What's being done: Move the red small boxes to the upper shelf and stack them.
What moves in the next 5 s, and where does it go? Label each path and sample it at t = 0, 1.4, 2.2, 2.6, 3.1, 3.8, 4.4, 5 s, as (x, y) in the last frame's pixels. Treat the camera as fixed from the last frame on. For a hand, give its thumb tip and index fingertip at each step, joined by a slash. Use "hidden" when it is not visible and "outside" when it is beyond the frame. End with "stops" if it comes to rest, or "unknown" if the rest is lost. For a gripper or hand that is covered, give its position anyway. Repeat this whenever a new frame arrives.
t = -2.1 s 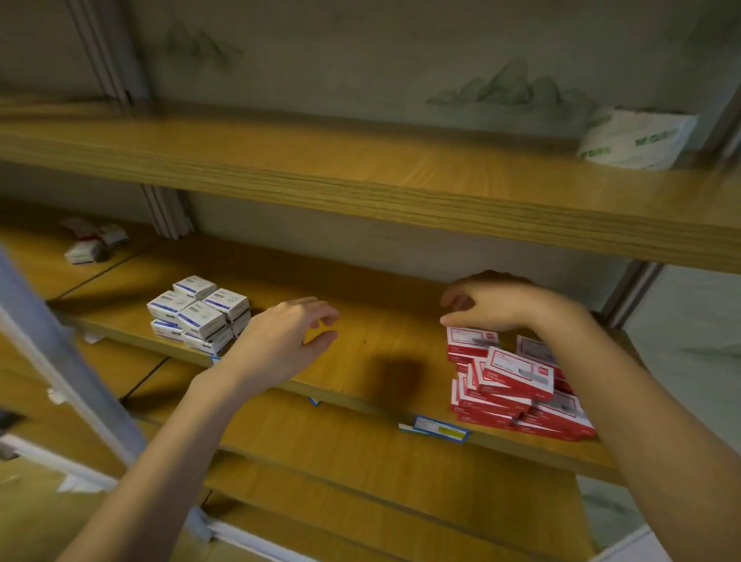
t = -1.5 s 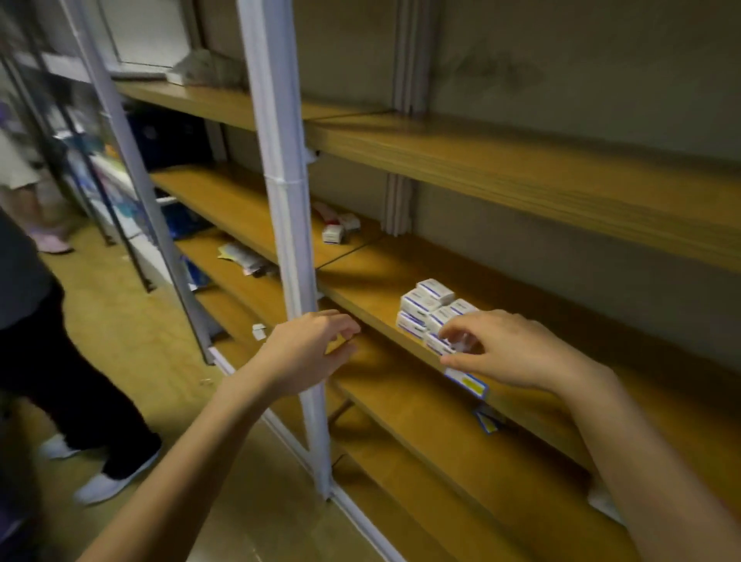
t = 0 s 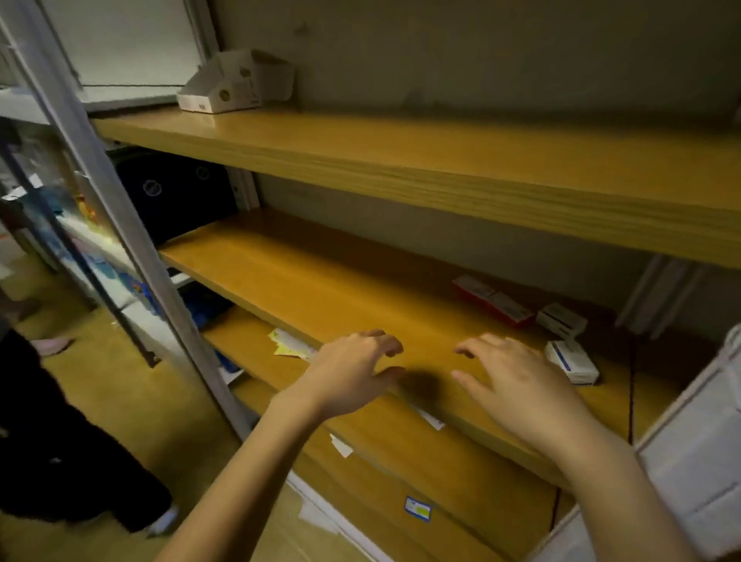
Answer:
small red and white box: (474, 289) (471, 289) (464, 363) outside hidden hidden hidden hidden
small red and white box: (509, 308) (487, 321) (517, 451) hidden hidden hidden hidden hidden
left hand: (410, 364)/(408, 341) (466, 298)/(481, 267) (460, 395)/(507, 347) outside unknown
right hand: (446, 361)/(441, 331) (471, 336)/(508, 328) (477, 465)/(530, 457) unknown

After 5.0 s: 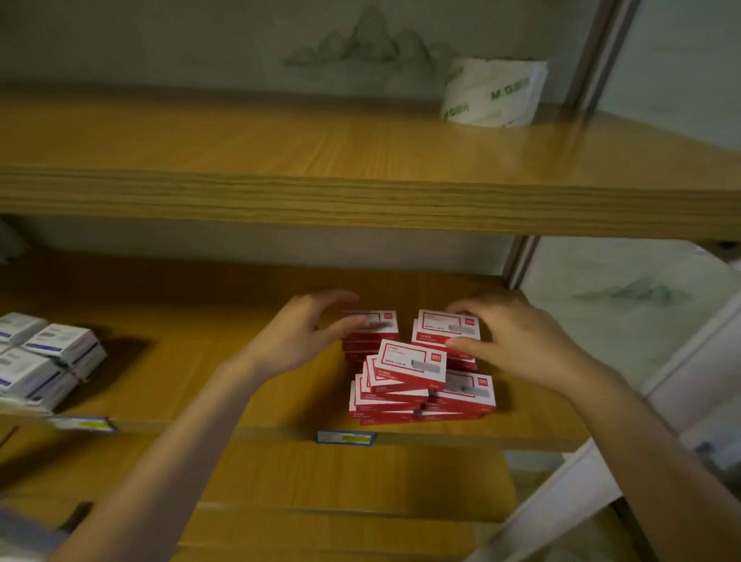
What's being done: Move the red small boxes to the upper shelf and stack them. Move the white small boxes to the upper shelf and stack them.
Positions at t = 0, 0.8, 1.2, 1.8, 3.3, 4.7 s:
small red and white box: (448, 327) (430, 330) stops
left hand: (367, 317)/(363, 293) (20, 405)/(32, 389) outside outside outside outside
right hand: (440, 337)/(438, 301) (82, 387)/(64, 351) outside outside outside outside

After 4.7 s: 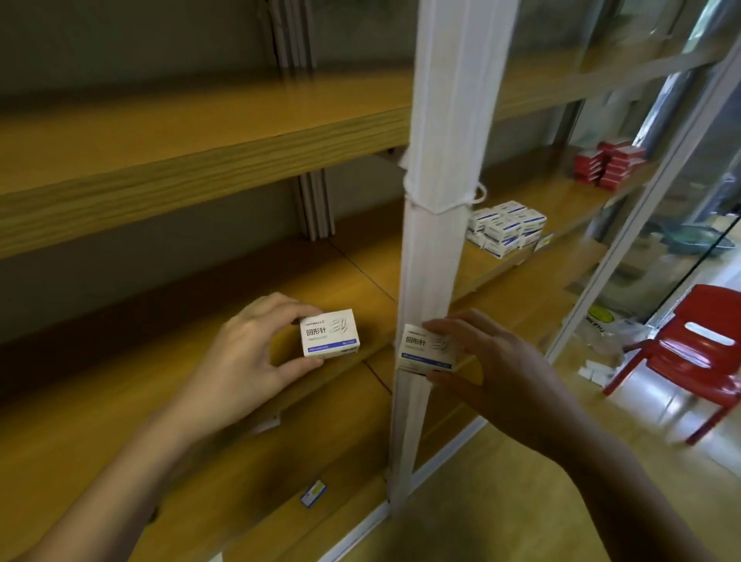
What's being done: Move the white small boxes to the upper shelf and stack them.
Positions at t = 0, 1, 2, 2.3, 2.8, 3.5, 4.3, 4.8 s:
small white and blue box: (330, 334) (534, 234) (486, 207) stops
small white and blue box: (426, 350) (615, 242) (511, 198) stops
small white and blue box: (501, 228) (501, 228) (501, 228) (501, 228) (505, 227) (520, 220) (436, 199) (449, 195)
small white and blue box: (530, 219) (530, 219) (530, 219) (530, 219) (528, 218) (550, 208) (472, 185) (459, 192)
left hand: (325, 361)/(326, 309) (551, 245)/(531, 212) (498, 212)/(468, 192) (519, 219)/(491, 211) (522, 235)/(489, 220) (536, 224)/(500, 220) (445, 201)/(417, 200) (457, 198)/(432, 199)
right hand: (425, 373)/(413, 317) (636, 249)/(610, 220) (522, 201)/(505, 183) (547, 194)/(528, 175) (546, 224)/(534, 201) (576, 202)/(550, 199) (486, 187)/(481, 178) (471, 195)/(465, 187)

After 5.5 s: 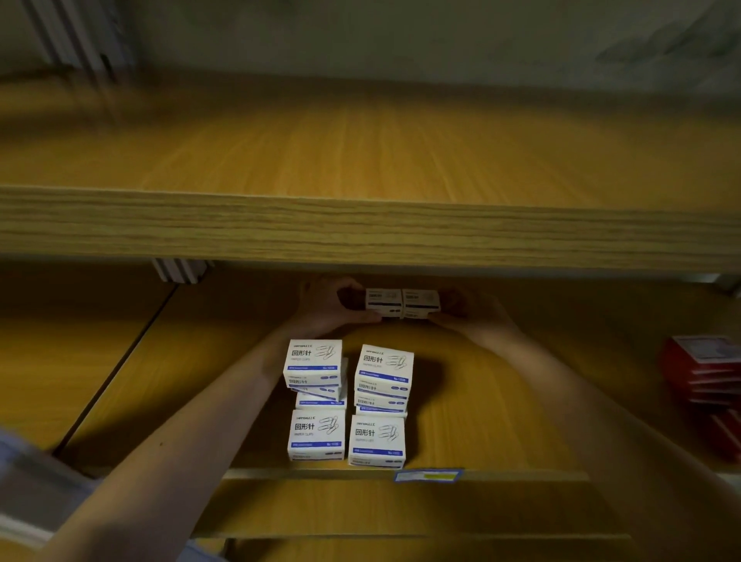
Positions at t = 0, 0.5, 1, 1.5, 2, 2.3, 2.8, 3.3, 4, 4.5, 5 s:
small white and blue box: (314, 362) (315, 363) (347, 322) (372, 324) (382, 326) stops
small white and blue box: (384, 369) (385, 369) (426, 328) (430, 330) (428, 328) (423, 324) stops
small white and blue box: (318, 390) (318, 390) (318, 390) (318, 390) (318, 390) (318, 390) (321, 371) (322, 365) (370, 348) (382, 348) (385, 348)
small white and blue box: (382, 399) (382, 399) (382, 399) (382, 399) (382, 399) (382, 399) (382, 399) (383, 385) (432, 354) (427, 348) (429, 347)
left hand: (378, 313)/(364, 287) (294, 393)/(311, 335) (345, 334)/(343, 298) (365, 339)/(365, 306) (367, 334)/(366, 310) (373, 335)/(365, 316) (302, 362)/(321, 333) (309, 379)/(315, 343) (365, 360)/(363, 325) (374, 363)/(369, 327) (303, 403)/(317, 373)
right hand: (428, 318)/(434, 295) (398, 390)/(392, 332) (431, 341)/(437, 305) (433, 342)/(442, 306) (438, 338)/(452, 308) (431, 337)/(442, 310) (420, 368)/(420, 340) (394, 400)/(397, 364) (444, 368)/(445, 332) (436, 361)/(441, 333) (411, 408)/(403, 369)

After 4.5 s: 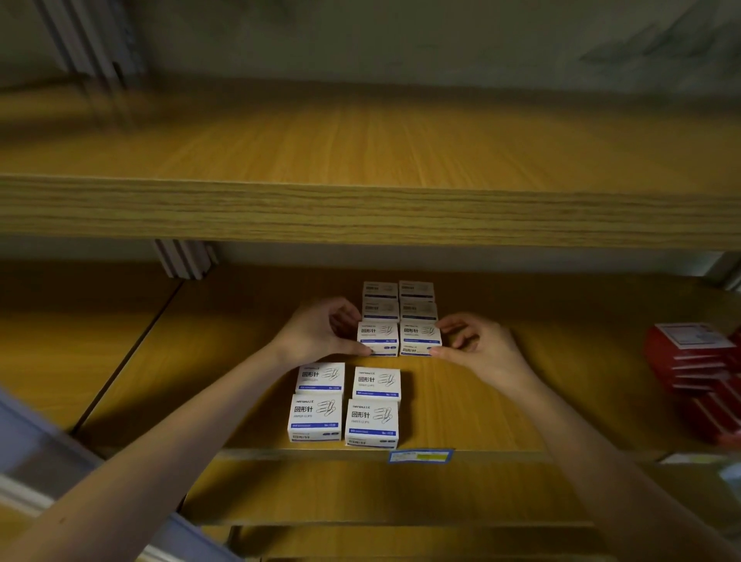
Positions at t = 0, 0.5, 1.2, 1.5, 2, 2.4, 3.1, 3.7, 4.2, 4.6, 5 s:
small white and blue box: (321, 377) (320, 377) (325, 377) (352, 372) (376, 365) stops
small white and blue box: (377, 382) (377, 382) (394, 383) (418, 381) (424, 368) (422, 364) stops
small white and blue box: (316, 416) (316, 416) (316, 416) (316, 416) (316, 416) (316, 416) (350, 411) (380, 398) stops
small white and blue box: (373, 422) (373, 422) (373, 422) (373, 422) (373, 422) (373, 422) (405, 414) (429, 396) stops
left hand: (370, 352)/(365, 319) (301, 386)/(315, 360) (304, 384)/(323, 352) (333, 381)/(345, 353) (357, 372)/(363, 345) (359, 372)/(361, 343) (338, 428)/(344, 382) (370, 418)/(359, 377) (376, 416)/(354, 374) (360, 350)/(370, 337) (358, 353)/(381, 342)
right hand: (429, 350)/(434, 324) (404, 392)/(396, 356) (415, 394)/(405, 362) (440, 391)/(432, 361) (444, 376)/(439, 347) (440, 373)/(437, 350) (419, 432)/(410, 388) (444, 416)/(439, 372) (440, 414)/(441, 365) (466, 358)/(435, 345) (467, 360)/(431, 351)

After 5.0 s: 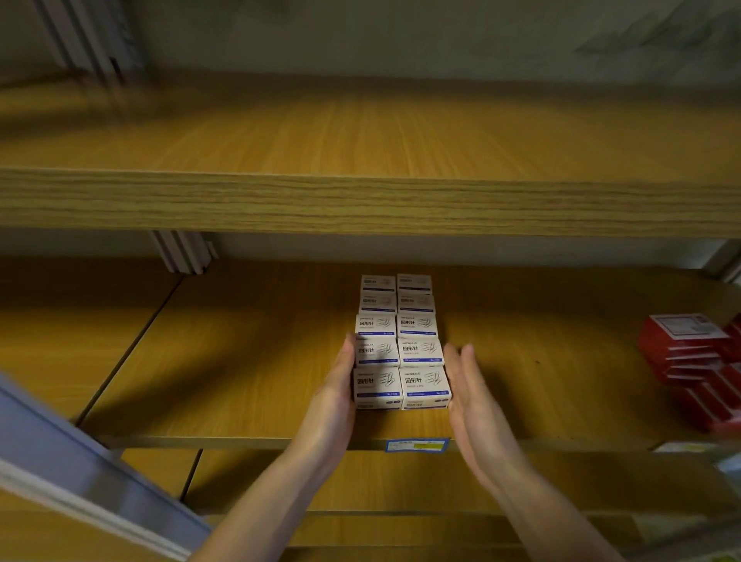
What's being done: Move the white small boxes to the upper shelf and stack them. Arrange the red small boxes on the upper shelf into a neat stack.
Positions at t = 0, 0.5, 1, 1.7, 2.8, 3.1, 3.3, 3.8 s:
left hand: (355, 344)/(378, 334) (354, 339)/(374, 331) (349, 285)/(373, 284) (345, 262)/(363, 267) (422, 307)/(423, 308) (537, 341)/(535, 334) (664, 379)/(650, 366) (738, 366)/(709, 331)
right hand: (462, 351)/(427, 342) (469, 350)/(442, 336) (448, 286)/(413, 293) (438, 255)/(414, 271) (490, 338)/(481, 326) (616, 374)/(596, 348) outside outside

